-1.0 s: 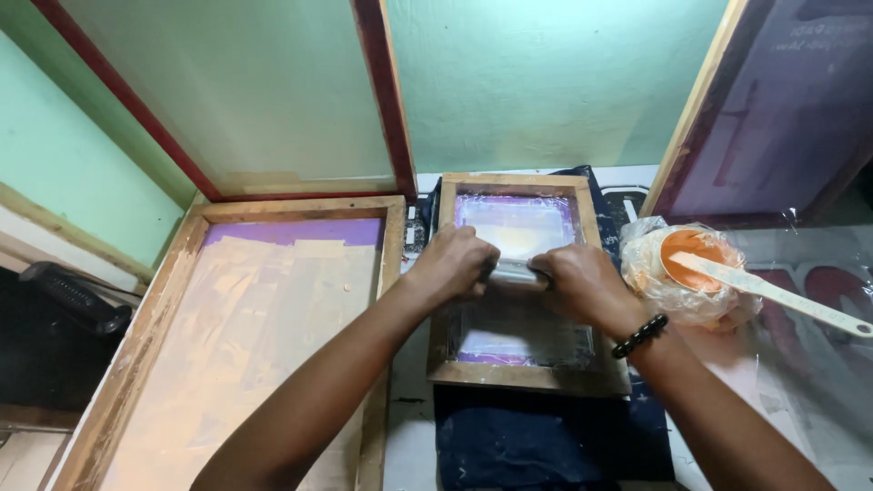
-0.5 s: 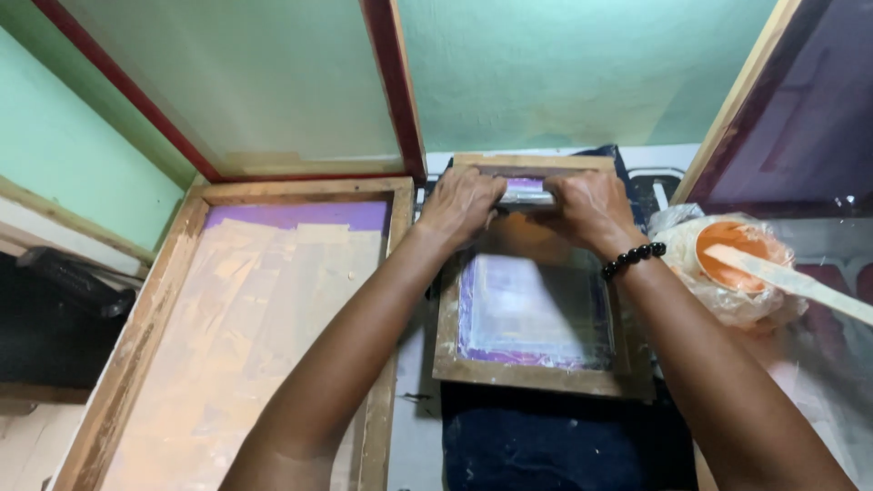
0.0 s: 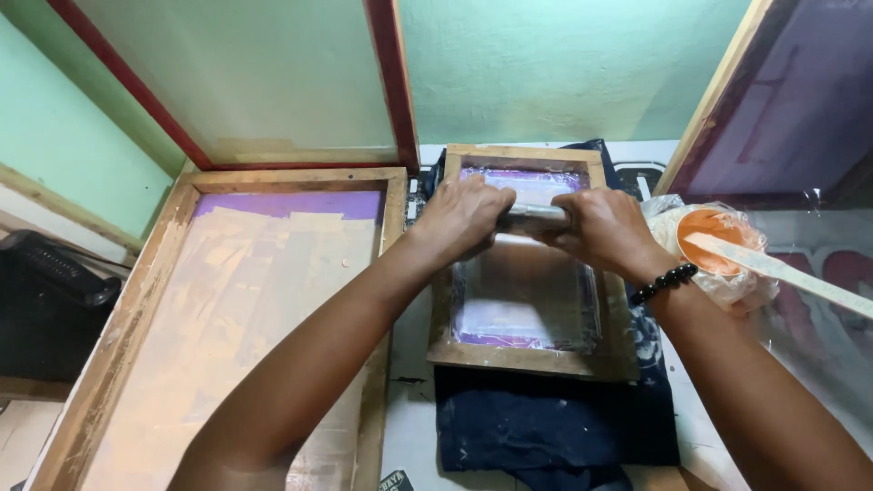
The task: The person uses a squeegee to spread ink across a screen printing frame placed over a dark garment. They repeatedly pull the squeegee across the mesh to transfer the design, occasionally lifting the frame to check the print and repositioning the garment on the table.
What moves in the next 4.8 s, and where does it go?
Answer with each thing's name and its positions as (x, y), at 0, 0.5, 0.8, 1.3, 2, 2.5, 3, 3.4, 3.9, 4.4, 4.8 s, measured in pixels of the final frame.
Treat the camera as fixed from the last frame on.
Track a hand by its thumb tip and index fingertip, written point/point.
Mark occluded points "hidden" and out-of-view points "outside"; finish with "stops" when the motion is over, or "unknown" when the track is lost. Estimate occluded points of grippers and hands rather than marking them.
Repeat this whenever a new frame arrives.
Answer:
small metal-handled squeegee: (533, 218) (524, 257) (529, 185) (524, 207) (528, 207) (538, 193) (528, 222) (541, 199) (531, 243) (524, 184) (537, 231)
left hand: (493, 219)/(500, 209) (486, 256)/(496, 249) (497, 194)/(502, 178) (513, 226)/(502, 205) (505, 215)/(502, 212) (496, 206)/(504, 193) (491, 221)/(497, 218) (511, 211)/(510, 202) (496, 251)/(498, 239) (496, 203)/(499, 188) (501, 232)/(506, 227)
right hand: (559, 239)/(562, 221) (556, 271)/(553, 260) (553, 212)/(555, 190) (531, 231)/(550, 215) (546, 231)/(555, 222) (563, 214)/(564, 200) (539, 243)/(556, 228) (554, 226)/(566, 211) (559, 259)/(559, 244) (535, 207)/(549, 196) (551, 252)/(561, 233)

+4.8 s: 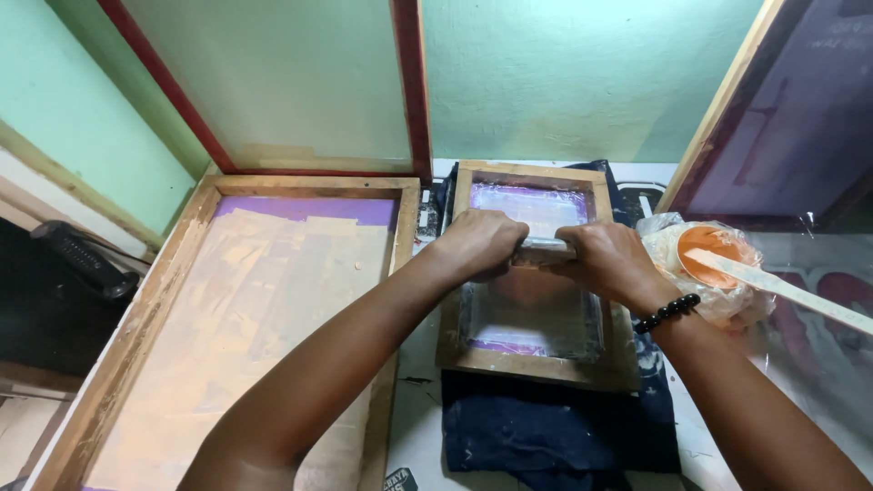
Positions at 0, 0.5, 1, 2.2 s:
small metal-handled squeegee: (543, 250) (531, 252) (533, 195) (533, 260)
left hand: (508, 250)/(512, 245) (506, 253)/(506, 255) (497, 206)/(504, 192) (501, 269)/(503, 264)
right hand: (556, 270)/(565, 252) (550, 274)/(553, 260) (552, 218)/(557, 202) (553, 284)/(550, 267)

